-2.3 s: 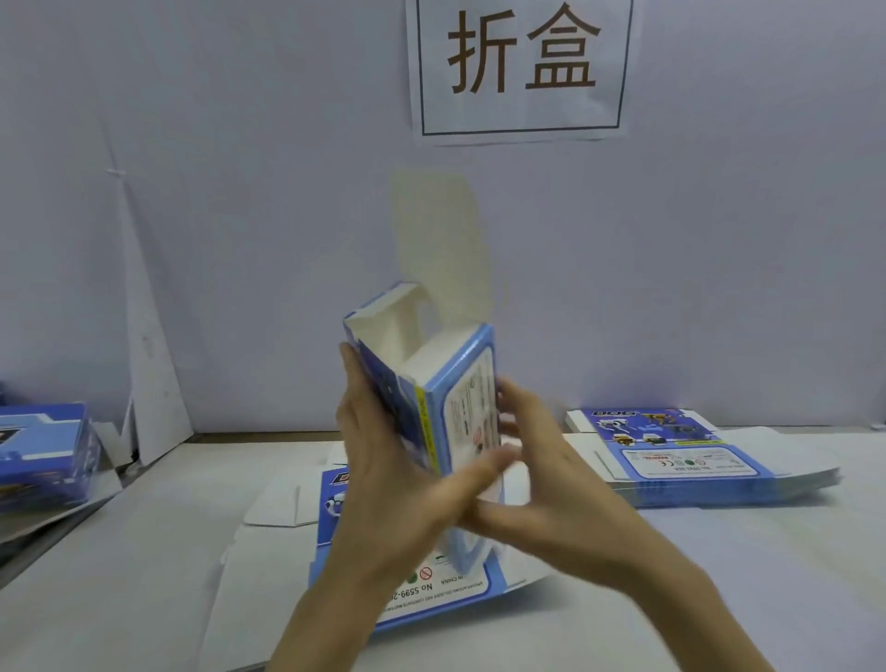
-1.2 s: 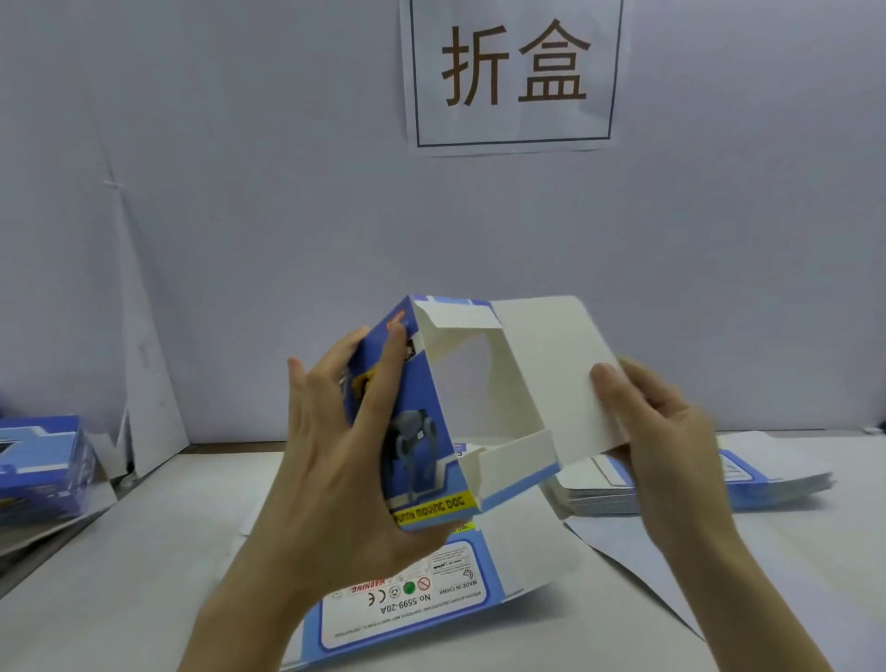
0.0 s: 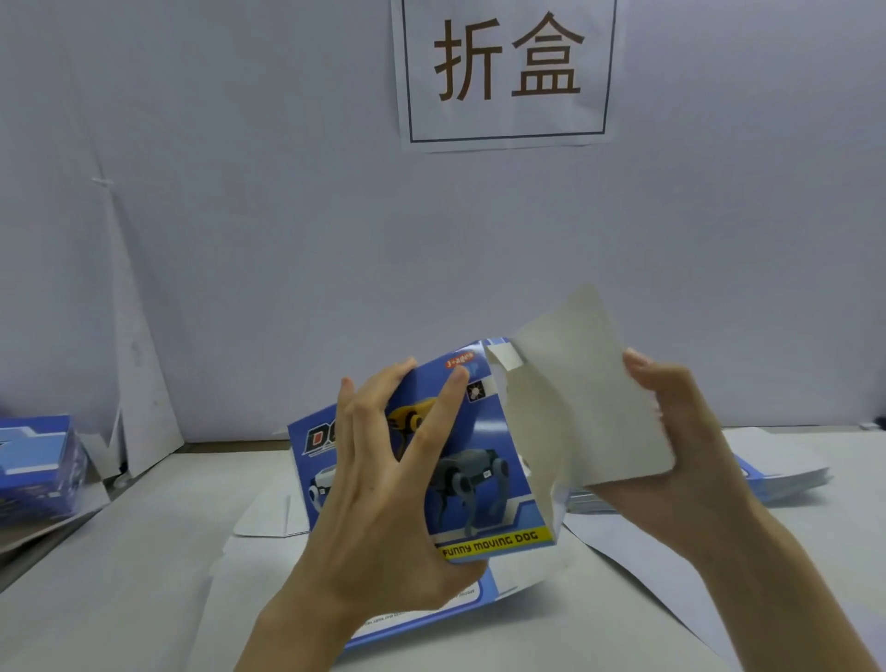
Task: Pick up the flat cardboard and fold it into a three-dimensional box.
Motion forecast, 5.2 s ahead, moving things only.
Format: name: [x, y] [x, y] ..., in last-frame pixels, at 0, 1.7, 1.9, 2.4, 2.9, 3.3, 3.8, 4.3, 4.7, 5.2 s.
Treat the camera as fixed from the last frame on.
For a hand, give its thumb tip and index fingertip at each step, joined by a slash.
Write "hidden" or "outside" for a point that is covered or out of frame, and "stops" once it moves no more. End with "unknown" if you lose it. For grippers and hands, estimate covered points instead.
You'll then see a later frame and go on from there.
blue toy dog cardboard box: [436, 450] [390, 434] [394, 433] [431, 421] [443, 386] [466, 487] [463, 491] [459, 486] [454, 486] [464, 490]
left hand: [501, 540]/[459, 363] [492, 500]/[420, 347] [492, 499]/[416, 343] [485, 503]/[419, 349] [385, 408]/[411, 412] [430, 515]/[403, 408] [429, 518]/[404, 418] [425, 506]/[338, 361] [390, 469]/[379, 398] [425, 519]/[392, 449]
right hand: [628, 375]/[563, 377] [475, 459]/[471, 345] [450, 458]/[453, 347] [450, 444]/[527, 320] [529, 428]/[566, 344] [541, 389]/[522, 395] [548, 425]/[539, 381] [547, 434]/[527, 394] [541, 438]/[524, 398] [532, 460]/[524, 410]

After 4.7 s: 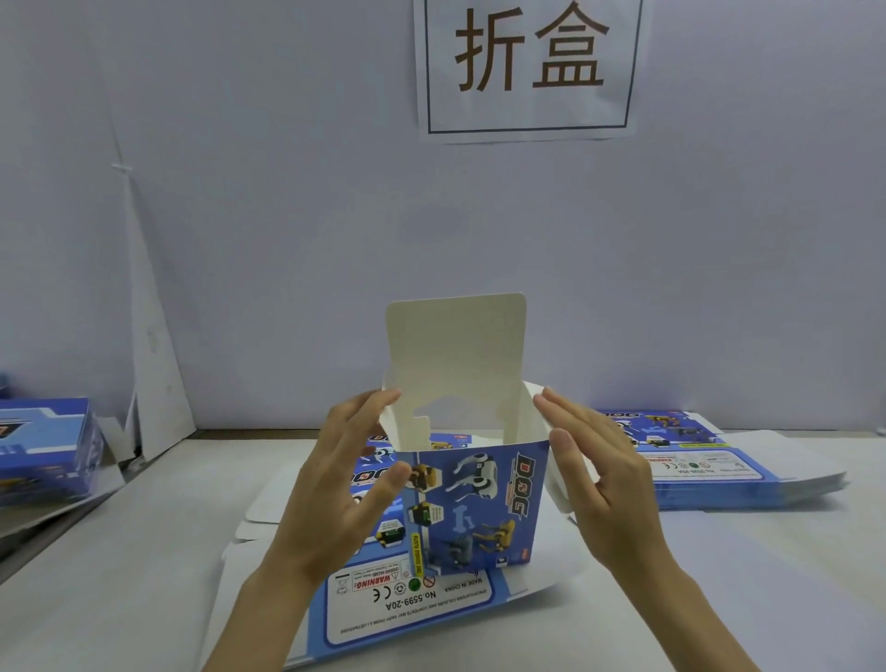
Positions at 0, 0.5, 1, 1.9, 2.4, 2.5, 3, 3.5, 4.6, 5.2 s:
blue toy dog cardboard box: [471, 478] [479, 482] [447, 475] [451, 471] [446, 471] [445, 471] [442, 469] [460, 459] [451, 447] [463, 453]
left hand: [407, 459]/[397, 388] [441, 510]/[407, 440] [505, 519]/[397, 418] [493, 515]/[375, 416] [493, 522]/[378, 425] [495, 519]/[377, 424] [490, 511]/[367, 424] [460, 487]/[382, 422] [429, 499]/[425, 484] [453, 510]/[436, 481]
right hand: [559, 433]/[541, 393] [548, 455]/[541, 404] [497, 458]/[503, 412] [490, 436]/[483, 449] [512, 332]/[502, 305] [507, 326]/[490, 306] [476, 315]/[468, 299] [535, 427]/[542, 373] [482, 532]/[501, 469] [489, 534]/[502, 479]

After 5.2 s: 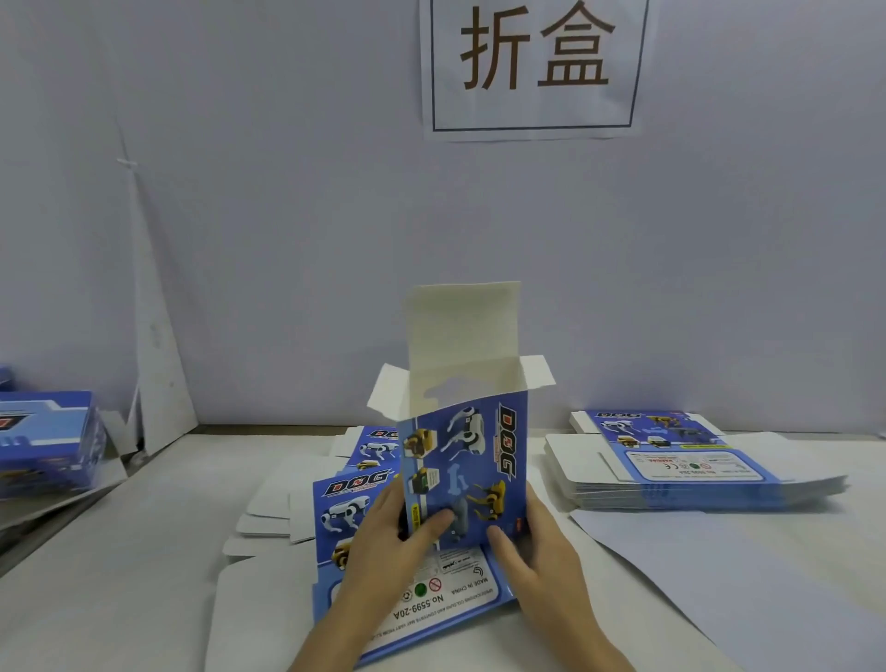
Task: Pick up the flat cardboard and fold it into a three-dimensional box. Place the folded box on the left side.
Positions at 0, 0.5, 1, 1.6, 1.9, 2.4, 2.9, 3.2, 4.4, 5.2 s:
blue toy dog cardboard box: [464, 450] [485, 413] [503, 407] [289, 325] outside hidden hidden hidden hidden hidden
blue toy dog cardboard box: [415, 571] [415, 571] [415, 571] [415, 571] [415, 571] [392, 544] [414, 400] [452, 389] [461, 405] [474, 398]
left hand: [453, 507]/[436, 479] [455, 509]/[437, 472] [464, 506]/[439, 432] [258, 370]/[254, 368] [335, 393]/[314, 354] [426, 597]/[440, 531] [400, 419]/[408, 394] [443, 403]/[468, 423] [432, 372]/[388, 305] [473, 411]/[406, 363]
right hand: [489, 532]/[503, 477] [511, 501]/[506, 448] [519, 487]/[517, 446] [474, 432]/[461, 433] [428, 507]/[414, 492] [467, 557]/[452, 532] [565, 407]/[592, 338] [508, 392]/[557, 340] [460, 437]/[448, 406] [488, 425]/[483, 382]

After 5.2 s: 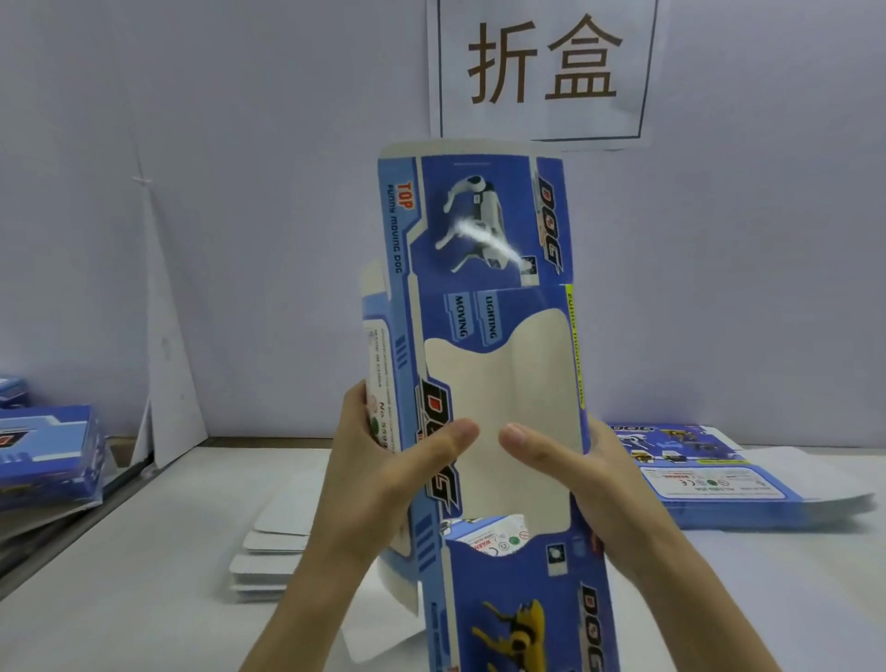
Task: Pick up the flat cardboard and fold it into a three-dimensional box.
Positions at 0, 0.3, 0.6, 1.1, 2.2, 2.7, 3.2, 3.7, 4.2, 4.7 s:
blue toy dog cardboard box: [485, 423] [486, 430] [485, 433] [486, 438] [479, 436] [510, 383] [509, 408] [514, 433] [496, 411] [502, 420]
left hand: [483, 432]/[415, 380] [406, 417]/[391, 388] [406, 421]/[392, 384] [409, 420]/[393, 395] [405, 400]/[418, 360] [448, 499]/[402, 347] [465, 512]/[437, 370] [481, 514]/[475, 385] [465, 507]/[433, 376] [469, 511]/[442, 372]
right hand: [499, 447]/[493, 401] [523, 429]/[512, 412] [535, 421]/[519, 411] [540, 420]/[523, 408] [536, 414]/[521, 397] [658, 353]/[573, 341] [645, 390]/[549, 365] [561, 409]/[545, 364] [600, 385]/[549, 393] [578, 418]/[595, 460]

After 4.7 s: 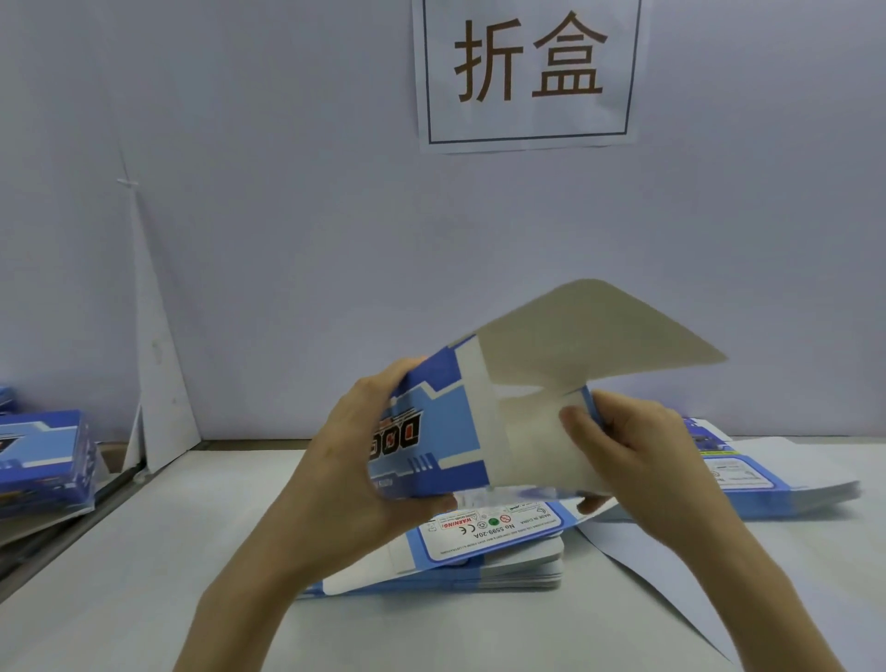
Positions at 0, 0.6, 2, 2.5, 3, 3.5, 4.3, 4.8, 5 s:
blue toy dog cardboard box: [491, 416] [514, 433] [464, 392] [478, 400] [489, 434] [476, 415] [446, 426] [450, 433] [443, 433]
left hand: [461, 506]/[431, 370] [485, 402]/[475, 383] [500, 478]/[429, 354] [494, 508]/[405, 343] [510, 504]/[418, 343] [479, 522]/[432, 349] [475, 523]/[426, 348] [480, 529]/[446, 365] [486, 522]/[439, 359]
right hand: [568, 412]/[585, 453] [586, 414]/[595, 458] [517, 427]/[536, 468] [560, 395]/[564, 390] [546, 406]/[521, 401] [633, 361]/[655, 310] [612, 373]/[585, 356] [626, 355]/[598, 359] [623, 361]/[599, 357]

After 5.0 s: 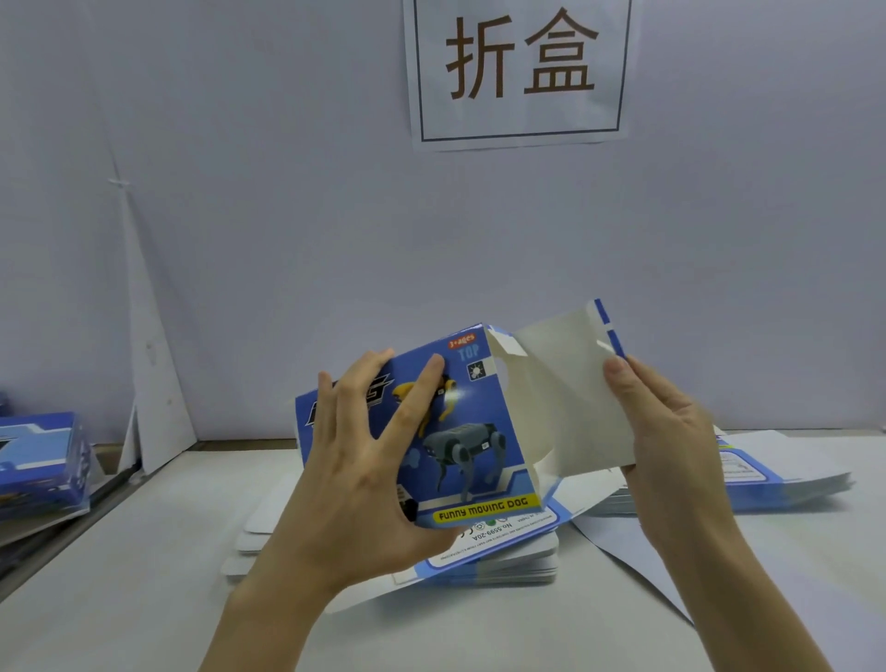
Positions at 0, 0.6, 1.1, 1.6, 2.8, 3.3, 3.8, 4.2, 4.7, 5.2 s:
blue toy dog cardboard box: [436, 430] [418, 429] [416, 437] [428, 452] [431, 392] [472, 478] [460, 491] [446, 491] [461, 490] [463, 494]
left hand: [479, 518]/[431, 356] [502, 509]/[439, 356] [498, 510]/[433, 361] [504, 532]/[457, 359] [403, 416]/[334, 365] [416, 419]/[418, 400] [387, 406]/[393, 436] [351, 393]/[371, 428] [385, 404]/[394, 429] [360, 423]/[362, 366]
right hand: [613, 356]/[590, 352] [533, 399]/[511, 331] [519, 397]/[489, 339] [488, 441]/[498, 327] [508, 448]/[551, 350] [549, 394]/[529, 386] [523, 449]/[513, 426] [561, 413]/[559, 355] [549, 447]/[586, 387] [541, 454]/[529, 416]

